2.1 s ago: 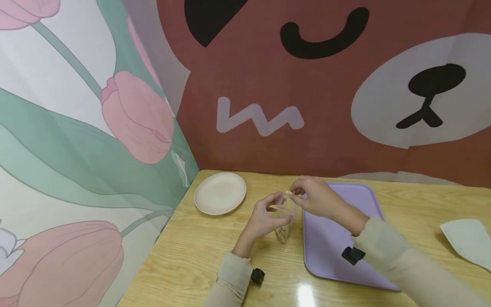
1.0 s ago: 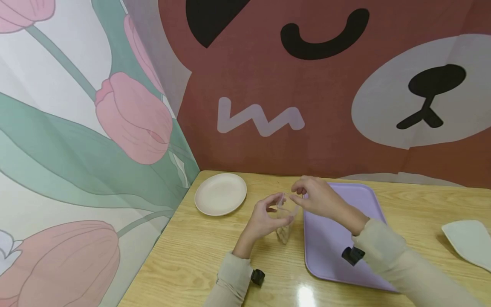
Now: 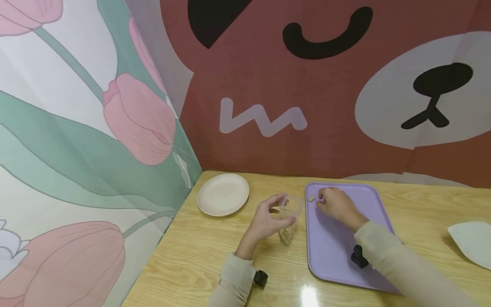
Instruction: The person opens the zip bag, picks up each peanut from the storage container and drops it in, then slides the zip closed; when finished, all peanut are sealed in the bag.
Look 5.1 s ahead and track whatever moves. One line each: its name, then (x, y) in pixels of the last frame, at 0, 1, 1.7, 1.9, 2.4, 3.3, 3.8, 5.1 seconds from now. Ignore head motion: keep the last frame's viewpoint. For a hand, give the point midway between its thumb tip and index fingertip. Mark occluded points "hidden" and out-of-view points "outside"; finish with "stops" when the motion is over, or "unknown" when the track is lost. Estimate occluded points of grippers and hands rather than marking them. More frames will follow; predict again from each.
peanut: (320, 201) (320, 196) (290, 197) (290, 198) (290, 198) hidden hidden hidden
peanut: (311, 199) (311, 199) (311, 199) (311, 199) (311, 199) (311, 199) (312, 198) (308, 187)
right hand: (321, 202) (322, 197) (296, 199) (295, 200) (295, 200) (315, 191) (314, 200) (312, 191)

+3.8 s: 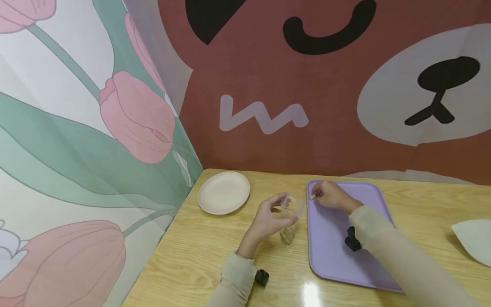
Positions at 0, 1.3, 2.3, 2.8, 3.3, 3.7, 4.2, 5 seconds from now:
clear zip bag: (290, 218) (290, 219) (288, 220) (289, 221) (301, 209) (321, 211) (334, 211) (330, 214)
peanut: (313, 196) (309, 186) (288, 197) hidden hidden hidden hidden hidden
left hand: (296, 205) (296, 206) (295, 206) (296, 206) (295, 191) (304, 195) (314, 191) (319, 194)
right hand: (316, 198) (313, 189) (291, 201) (296, 216) (316, 198) (341, 193) (360, 188) (325, 197)

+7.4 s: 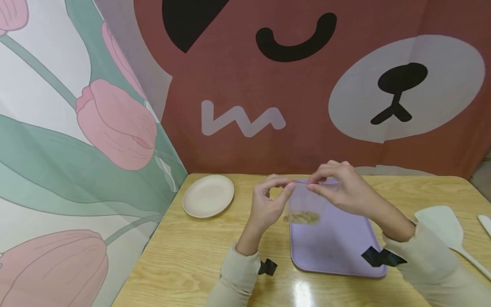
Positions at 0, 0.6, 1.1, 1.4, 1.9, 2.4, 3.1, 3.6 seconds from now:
clear zip bag: (305, 203) (305, 203) (305, 204) (304, 201) (308, 202) (306, 208) (308, 206) (283, 214)
left hand: (296, 185) (293, 184) (294, 184) (292, 184) (294, 184) (299, 189) (291, 187) (269, 202)
right hand: (311, 190) (314, 189) (319, 190) (321, 188) (330, 186) (300, 192) (330, 194) (305, 209)

